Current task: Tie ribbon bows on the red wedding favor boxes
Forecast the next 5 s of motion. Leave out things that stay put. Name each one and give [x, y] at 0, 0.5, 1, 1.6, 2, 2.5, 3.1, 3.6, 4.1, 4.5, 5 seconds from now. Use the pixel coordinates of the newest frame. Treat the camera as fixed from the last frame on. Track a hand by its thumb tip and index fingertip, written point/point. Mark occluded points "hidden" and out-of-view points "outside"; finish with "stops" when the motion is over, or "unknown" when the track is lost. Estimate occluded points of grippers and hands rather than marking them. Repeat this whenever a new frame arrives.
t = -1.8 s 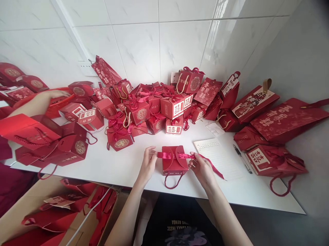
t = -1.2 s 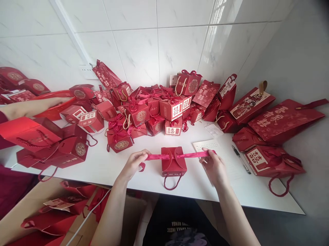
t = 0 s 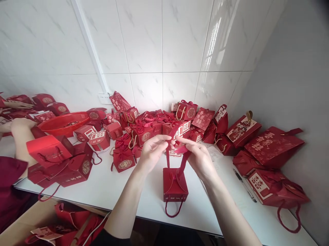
red satin ribbon: [177, 150] [178, 150] [181, 146] [175, 150] [177, 149] [176, 151] [175, 159] [176, 177] [175, 182] [176, 182] [176, 185]
left hand: [167, 143]/[170, 139] [173, 146]/[175, 143] [183, 147]/[181, 150] [176, 141]/[174, 147] [178, 146]/[177, 150] [176, 145]/[176, 150] [152, 153]/[150, 159] [135, 171]/[134, 173] [131, 178]/[128, 180] [161, 181]/[158, 178] [165, 182]/[156, 191]
right hand: [186, 144]/[177, 139] [184, 146]/[183, 147] [180, 145]/[185, 143] [179, 159]/[176, 161] [177, 157]/[182, 156] [181, 158]/[178, 152] [198, 154]/[201, 147] [228, 175]/[232, 173] [225, 184]/[228, 184] [193, 177]/[192, 181] [187, 181]/[194, 193]

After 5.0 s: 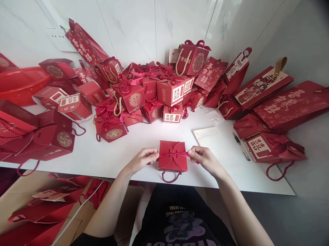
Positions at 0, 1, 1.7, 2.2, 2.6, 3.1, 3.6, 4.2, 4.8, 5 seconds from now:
small red favor box with cord handle: [173, 156] [195, 161] [194, 160] [197, 164] [194, 162] [193, 162] [193, 162] [194, 163] stops
red satin ribbon: [174, 154] [196, 161] [187, 160] [196, 157] [191, 156] [191, 159] [191, 158] [191, 158] [194, 158] [195, 158]
left hand: [161, 153]/[151, 161] [179, 160]/[174, 171] [179, 163]/[184, 163] [197, 153]/[200, 157] [192, 146]/[192, 148] [187, 154]/[191, 156] [189, 156]/[191, 160] [193, 160]/[192, 162] [192, 156]/[192, 162] [193, 156]/[192, 162]
right hand: [187, 150]/[193, 159] [213, 161]/[209, 163] [198, 158]/[190, 153] [196, 158]/[199, 155] [195, 159]/[199, 157] [195, 158]/[196, 161] [196, 158]/[196, 160] [196, 156]/[196, 158] [197, 160]/[194, 147] [198, 159]/[194, 149]

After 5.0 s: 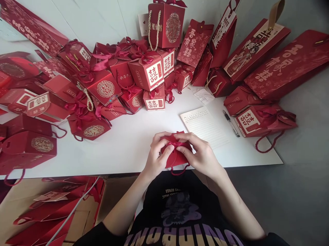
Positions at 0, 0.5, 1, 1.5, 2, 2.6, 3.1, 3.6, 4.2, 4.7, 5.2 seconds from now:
left hand: [173, 144]/[174, 149] [173, 144]/[173, 151] [174, 144]/[173, 151] [171, 143]/[175, 152] [169, 143]/[170, 156] [168, 145]/[167, 159] [165, 147]/[171, 153] [169, 152]/[169, 152] [168, 154]/[166, 162] [172, 158]/[169, 166] [174, 161]/[173, 170]
right hand: [179, 146]/[174, 137] [179, 145]/[176, 139] [181, 145]/[176, 141] [182, 144]/[179, 141] [184, 147]/[178, 149] [183, 148]/[177, 151] [191, 146]/[183, 149] [192, 143]/[192, 147] [183, 129]/[185, 135] [175, 130]/[177, 136] [172, 125]/[176, 129]

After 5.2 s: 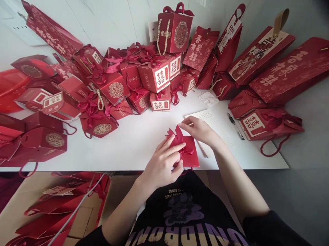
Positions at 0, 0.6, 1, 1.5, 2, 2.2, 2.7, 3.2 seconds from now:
red satin ribbon: [178, 141] [178, 143] [180, 145] [180, 146] [181, 150] stops
left hand: [179, 160]/[178, 168] [183, 159]/[178, 169] [182, 160]/[177, 171] [182, 160]/[178, 171] [173, 152]/[168, 163] [171, 150]/[165, 162] [171, 149]/[164, 161] [169, 149]/[162, 159]
right hand: [177, 125]/[180, 130] [167, 128]/[170, 132] [196, 141]/[204, 157] [188, 147]/[196, 161] [191, 148]/[197, 162] [192, 148]/[198, 161] [196, 147]/[201, 162] [197, 149]/[200, 158]

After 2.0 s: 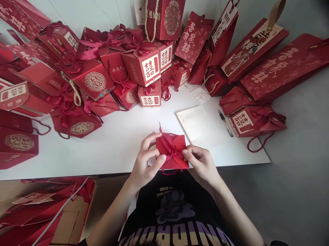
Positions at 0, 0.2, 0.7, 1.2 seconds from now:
left hand: [163, 154]/[158, 166] [161, 152]/[154, 165] [161, 151]/[153, 163] [159, 150]/[152, 162]

